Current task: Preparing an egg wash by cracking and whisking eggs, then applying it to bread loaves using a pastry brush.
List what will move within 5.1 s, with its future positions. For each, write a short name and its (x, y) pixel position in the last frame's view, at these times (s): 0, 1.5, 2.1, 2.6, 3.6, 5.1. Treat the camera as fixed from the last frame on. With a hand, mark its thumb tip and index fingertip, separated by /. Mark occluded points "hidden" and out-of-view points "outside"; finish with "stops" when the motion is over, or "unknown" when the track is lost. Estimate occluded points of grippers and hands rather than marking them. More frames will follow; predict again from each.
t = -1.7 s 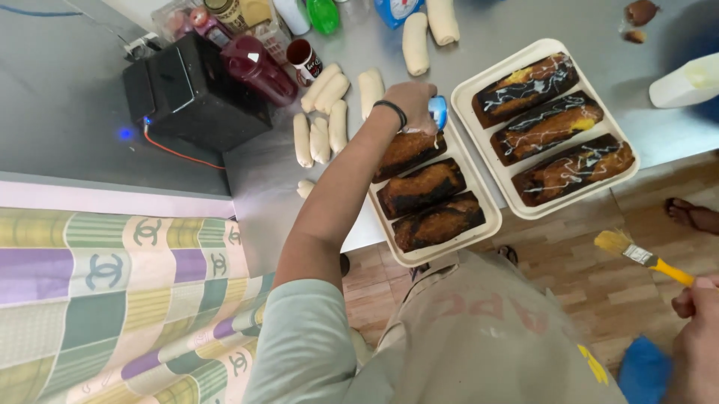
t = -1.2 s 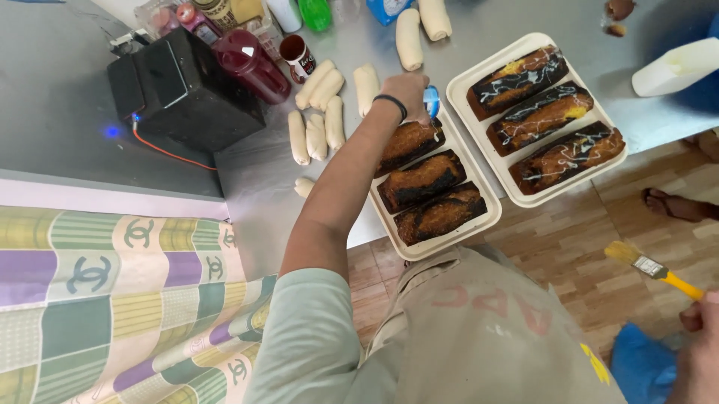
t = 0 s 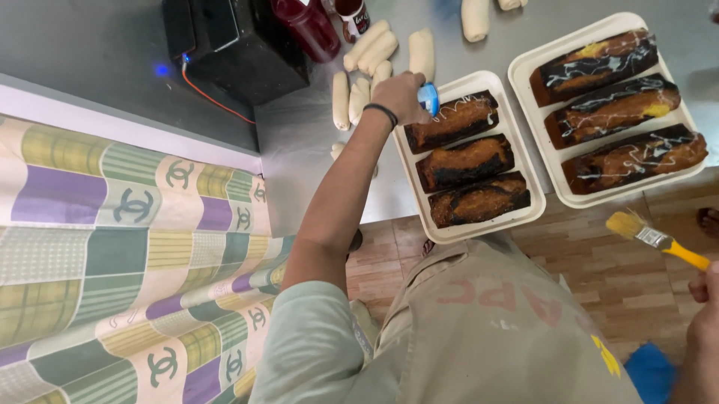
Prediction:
blue and white squeeze container: (428, 99) (435, 119) (470, 100) (491, 83) (450, 85) (514, 124)
yellow-handled pastry brush: (664, 242) (656, 250) (671, 263) (687, 268) (676, 250) hidden
left hand: (429, 120)/(419, 91) (435, 143)/(425, 112) (466, 125)/(463, 88) (484, 110)/(482, 74) (445, 108)/(439, 78) (516, 146)/(504, 115)
right hand: outside/(706, 268) (704, 273)/(695, 289) outside/(701, 298) outside/(699, 298) outside unknown

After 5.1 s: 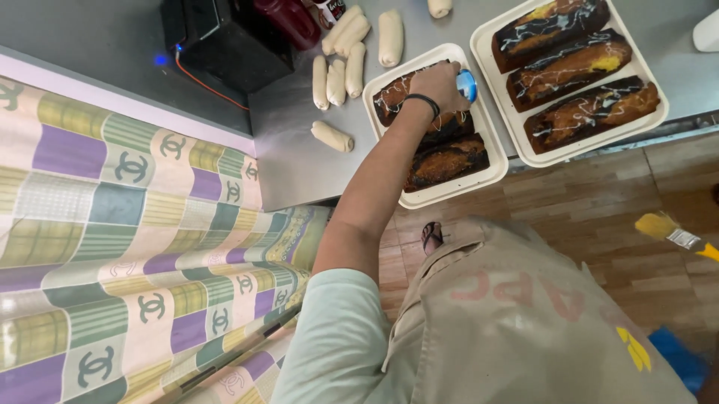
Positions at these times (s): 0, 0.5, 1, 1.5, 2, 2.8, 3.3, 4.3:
blue and white squeeze container: (466, 85) (468, 102) (446, 110) (424, 116) (404, 122) (384, 128) (382, 111) (413, 109)
yellow-handled pastry brush: hidden hidden (652, 227) (642, 236) (633, 227) (610, 212) (602, 205) (621, 213)
left hand: (468, 106)/(458, 79) (469, 124)/(465, 88) (444, 133)/(444, 89) (426, 138)/(420, 99) (406, 144)/(398, 108) (387, 149)/(381, 111) (384, 130)/(380, 95) (416, 131)/(408, 92)

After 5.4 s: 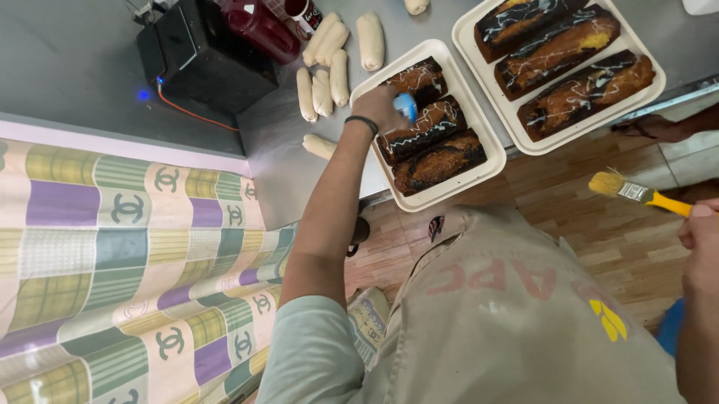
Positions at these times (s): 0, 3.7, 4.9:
blue and white squeeze container: (406, 107) (444, 153) (412, 134)
yellow-handled pastry brush: (646, 195) (640, 203) (635, 221)
left hand: (413, 128)/(400, 91) (447, 176)/(438, 133) (415, 155)/(407, 115)
right hand: (698, 211)/(695, 217) (694, 219)/(684, 218) (687, 241)/(674, 243)

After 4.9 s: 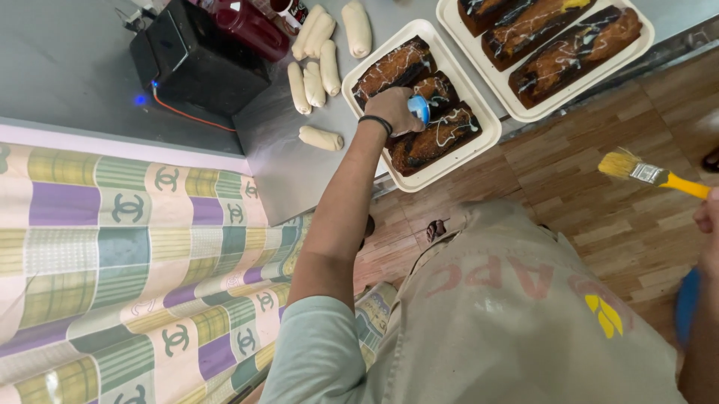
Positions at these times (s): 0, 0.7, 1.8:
blue and white squeeze container: (419, 109) (402, 133) (422, 124)
yellow-handled pastry brush: (659, 177) (626, 166) (626, 161)
left hand: (424, 129)/(412, 90) (409, 153)/(393, 116) (428, 145)/(414, 109)
right hand: (718, 190)/(704, 196) (681, 177)/(669, 196) (680, 172)/(670, 180)

